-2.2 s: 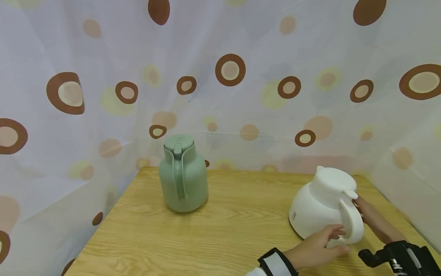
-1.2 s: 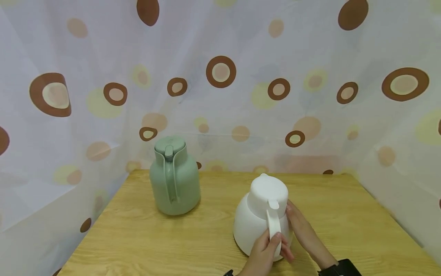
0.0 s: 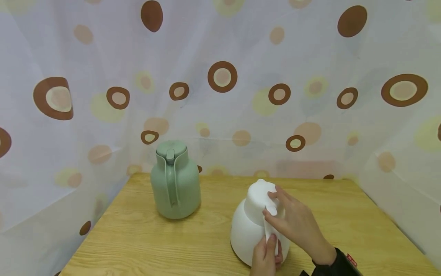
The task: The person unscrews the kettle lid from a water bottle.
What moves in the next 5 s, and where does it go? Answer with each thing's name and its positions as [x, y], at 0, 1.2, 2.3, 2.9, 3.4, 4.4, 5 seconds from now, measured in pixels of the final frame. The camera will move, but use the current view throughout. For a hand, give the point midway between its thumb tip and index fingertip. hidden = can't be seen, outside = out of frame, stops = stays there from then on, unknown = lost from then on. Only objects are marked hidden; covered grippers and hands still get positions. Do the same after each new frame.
right hand: [272, 198] [265, 192] [256, 197] [251, 192] [253, 188] [257, 192] [259, 195]

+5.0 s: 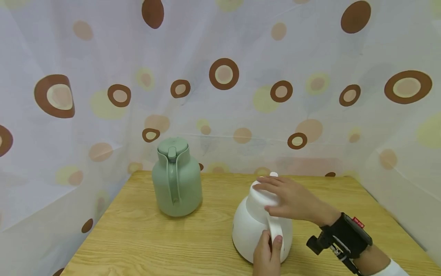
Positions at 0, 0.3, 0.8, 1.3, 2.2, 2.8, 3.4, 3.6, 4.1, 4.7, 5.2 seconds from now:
right hand: [262, 193] [261, 193] [263, 194] [263, 193] [266, 194] [264, 193] [256, 193] [258, 193] [266, 195] [271, 193] [263, 193]

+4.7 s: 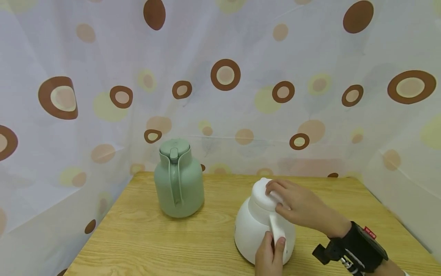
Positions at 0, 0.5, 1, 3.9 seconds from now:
right hand: [273, 194] [265, 194] [262, 193] unknown

